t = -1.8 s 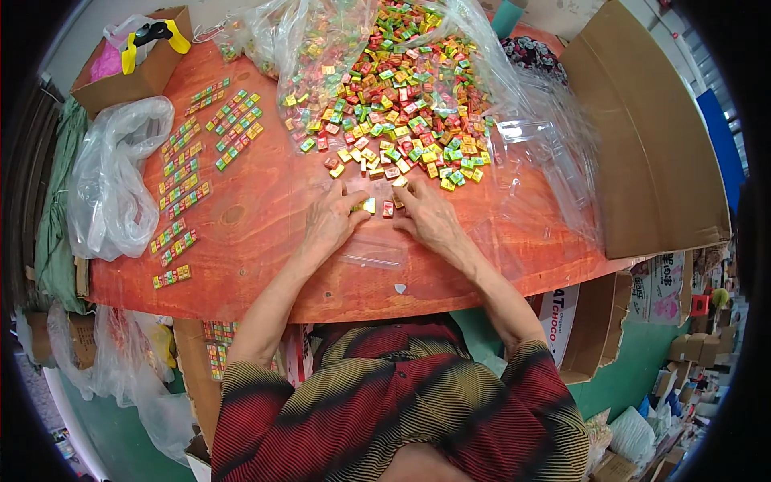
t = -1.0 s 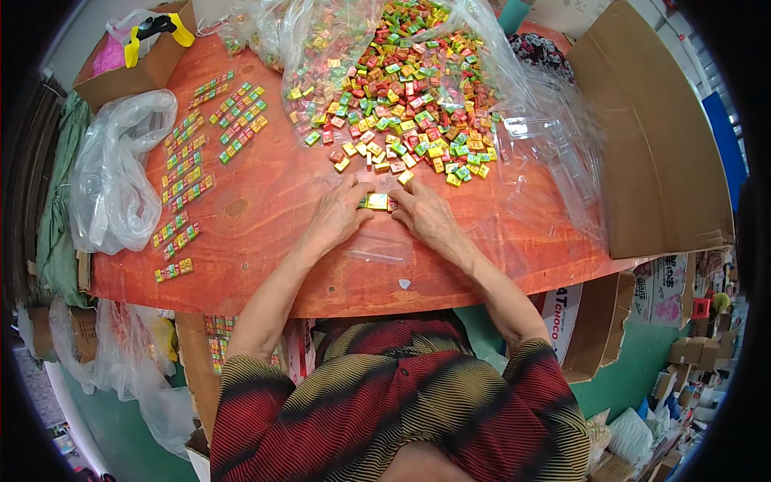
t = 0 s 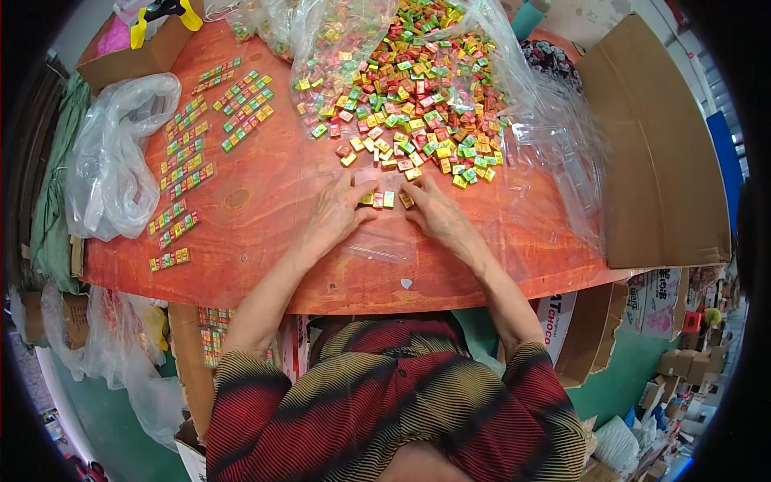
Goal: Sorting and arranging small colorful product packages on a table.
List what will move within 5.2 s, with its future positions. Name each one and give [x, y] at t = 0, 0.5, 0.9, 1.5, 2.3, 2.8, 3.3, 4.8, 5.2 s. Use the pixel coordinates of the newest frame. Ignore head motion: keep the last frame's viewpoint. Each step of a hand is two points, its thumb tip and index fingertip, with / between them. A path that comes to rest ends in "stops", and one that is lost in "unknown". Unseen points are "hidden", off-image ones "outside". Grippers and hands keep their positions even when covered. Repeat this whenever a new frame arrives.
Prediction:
clear plastic tray: [378, 247] [378, 247] [378, 247] [378, 247] [370, 230] [369, 238] [276, 238] stops
clear plastic tray: hidden hidden hidden [488, 255] [488, 255] [488, 255] [435, 235] [384, 259] [388, 257]
row of colorful candy packs: [378, 200] [386, 199] [382, 198] [376, 239] [370, 234] [372, 237] [275, 238] stops
left hand: [374, 216]/[375, 186] [384, 213]/[387, 189] [362, 205]/[374, 186] [363, 250]/[363, 226] [347, 231]/[346, 210] [376, 259]/[374, 225] [376, 267]/[370, 233] [372, 263]/[367, 247] [378, 219]/[370, 211]
right hand: [412, 217]/[406, 188] [402, 214]/[397, 192] [402, 214]/[396, 194] [395, 251]/[391, 229] [393, 257]/[397, 234] [413, 265]/[424, 231] [431, 243]/[431, 221] [371, 207]/[368, 200] [397, 207]/[393, 198]

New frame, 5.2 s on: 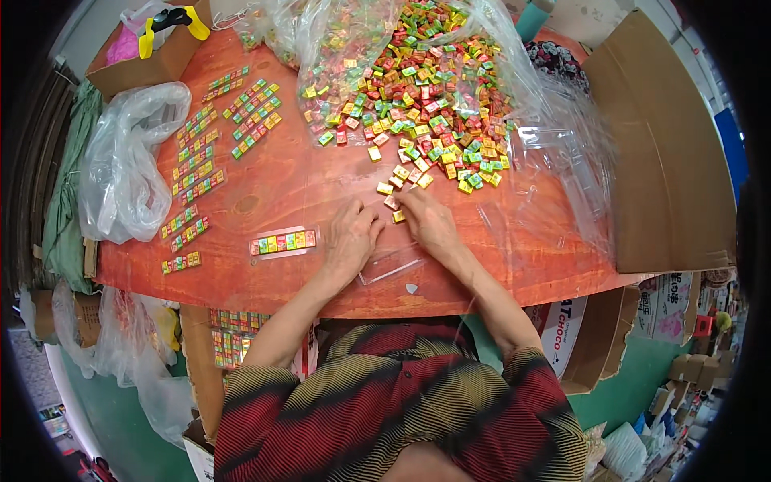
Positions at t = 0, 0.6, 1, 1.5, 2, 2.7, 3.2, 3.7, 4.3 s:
left hand: [385, 225]/[377, 217] [390, 215]/[394, 206] [408, 228]/[410, 207] [392, 224]/[392, 208] [386, 227]/[382, 209] [389, 224]/[391, 199] [394, 232]/[394, 205] [390, 227]/[389, 209] [360, 219]/[352, 201]
right hand: [404, 212]/[399, 203] [410, 222]/[413, 206] [459, 196]/[461, 187] [435, 211]/[435, 195] [392, 192]/[398, 184] [422, 215]/[423, 197] [420, 211]/[416, 192] [363, 155]/[363, 147] [378, 210]/[376, 200]

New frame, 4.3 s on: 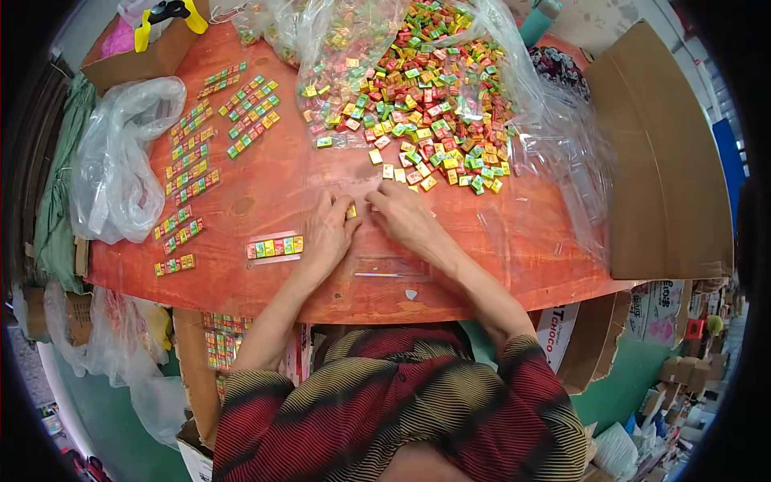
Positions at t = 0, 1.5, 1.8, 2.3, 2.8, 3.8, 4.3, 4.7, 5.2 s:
left hand: [358, 222]/[351, 204] [363, 229]/[366, 214] [363, 235]/[362, 218] [368, 237]/[367, 214] [387, 235]/[401, 204] [385, 227]/[388, 206] [375, 233]/[376, 205] [392, 235]/[400, 205] [396, 234]/[401, 207]
right hand: [377, 213]/[375, 203] [379, 226]/[379, 210] [383, 216]/[384, 207] [406, 228]/[403, 211] [413, 231]/[402, 208] [446, 207]/[451, 198] [394, 229]/[393, 198] [410, 237]/[408, 209] [438, 183]/[448, 179]

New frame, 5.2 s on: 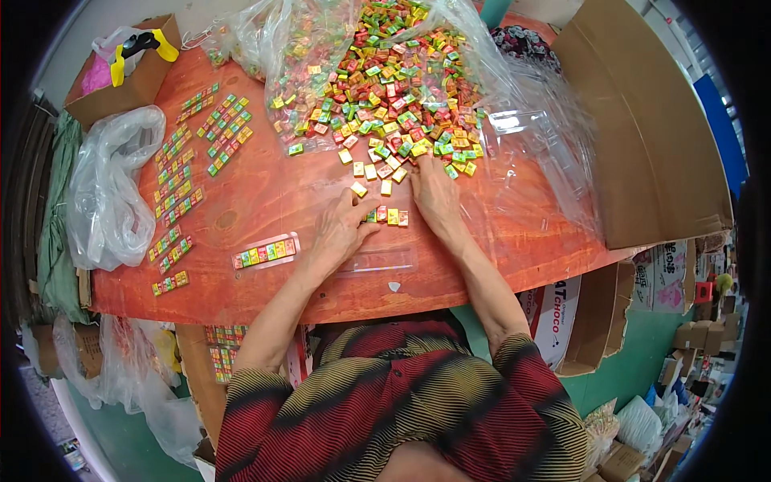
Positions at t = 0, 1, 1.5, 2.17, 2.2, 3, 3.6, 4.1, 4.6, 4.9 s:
clear plastic tray: [265, 252] [265, 252] [265, 252] [265, 252] [265, 252] [260, 249] [233, 237] stops
clear plastic tray: [377, 260] [377, 260] [369, 257] [366, 252] [366, 252] [294, 269] [257, 254] stops
clear plastic tray: [481, 219] [481, 219] [481, 219] [481, 219] [481, 219] [484, 224] [384, 258] stops
row of colorful candy packs: [265, 252] [265, 252] [265, 252] [265, 252] [265, 252] [260, 249] [233, 237] stops
row of colorful candy packs: [385, 216] [378, 213] [371, 257] [368, 252] [368, 252] [295, 268] [256, 254] stops
left hand: [377, 230]/[378, 203] [375, 222]/[384, 200] [361, 279]/[357, 252] [368, 281]/[341, 240] [368, 280]/[340, 240] [326, 269]/[304, 245] [349, 246]/[342, 218] [373, 201]/[378, 182] [357, 205]/[356, 195] [355, 214]/[348, 201]
right hand: [413, 175]/[423, 170] [399, 222]/[395, 205] [398, 280]/[394, 253] [394, 294]/[401, 247] [393, 294]/[401, 246] [473, 228]/[481, 207] [406, 229]/[403, 212] [406, 198]/[399, 188] [382, 161]/[377, 155] [380, 192]/[381, 189]

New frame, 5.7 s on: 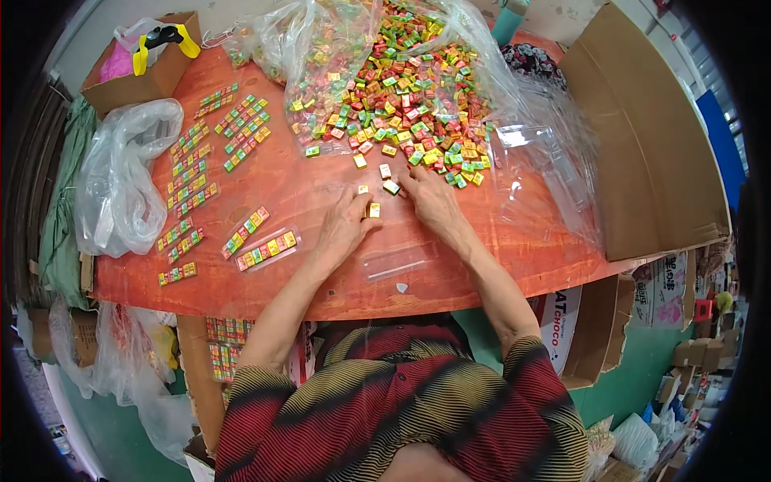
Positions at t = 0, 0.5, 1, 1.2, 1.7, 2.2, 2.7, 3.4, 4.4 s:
row of colorful candy packs: hidden hidden hidden hidden hidden hidden [392, 218] [385, 219] [412, 216]
left hand: [378, 224]/[373, 200] [390, 226]/[388, 208] [374, 226]/[377, 205] [358, 226]/[360, 201] [382, 230]/[382, 207] [395, 227]/[395, 206] [376, 215]/[377, 200] [369, 231]/[367, 203] [409, 232]/[414, 206]
right hand: [416, 191]/[407, 182] [422, 201]/[424, 196] [405, 218]/[406, 201] [374, 230]/[372, 210] [406, 219]/[407, 211] [401, 228]/[401, 209] [393, 184]/[391, 171] [409, 209]/[408, 197] [446, 186]/[454, 175]

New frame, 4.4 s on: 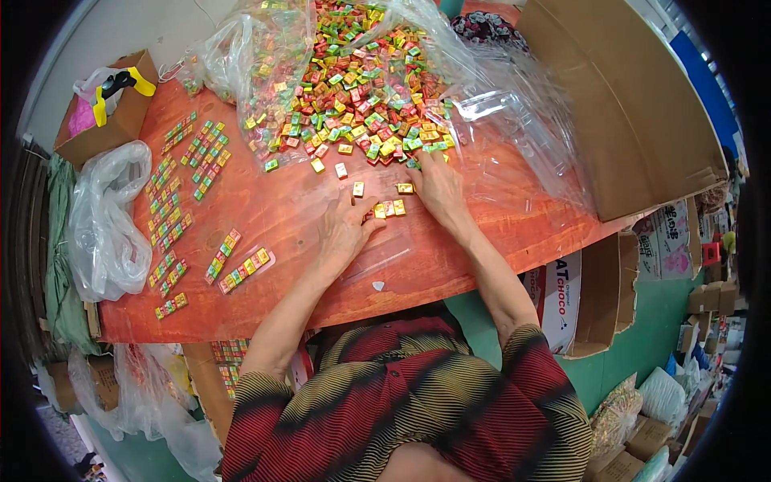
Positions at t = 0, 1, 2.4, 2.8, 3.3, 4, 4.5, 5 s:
clear plastic tray: [375, 259] [375, 259] [375, 259] [375, 259] [366, 262] [285, 277] [243, 276] [241, 279]
clear plastic tray: hidden hidden hidden hidden hidden hidden [476, 212] [399, 241]
row of colorful candy packs: [383, 210] [384, 211] [374, 213] [371, 242] [365, 261] [287, 276] [244, 275] [240, 280]
left hand: [383, 227]/[383, 200] [380, 226]/[378, 207] [368, 227]/[371, 204] [366, 257]/[366, 234] [373, 292]/[355, 260] [313, 289]/[285, 262] [262, 273]/[237, 255] [402, 269]/[395, 231]
right hand: [415, 172]/[421, 160] [409, 201]/[414, 195] [399, 221]/[391, 200] [398, 247]/[391, 228] [395, 307]/[399, 258] [337, 307]/[322, 270] [479, 214]/[490, 193] [470, 190]/[475, 171]

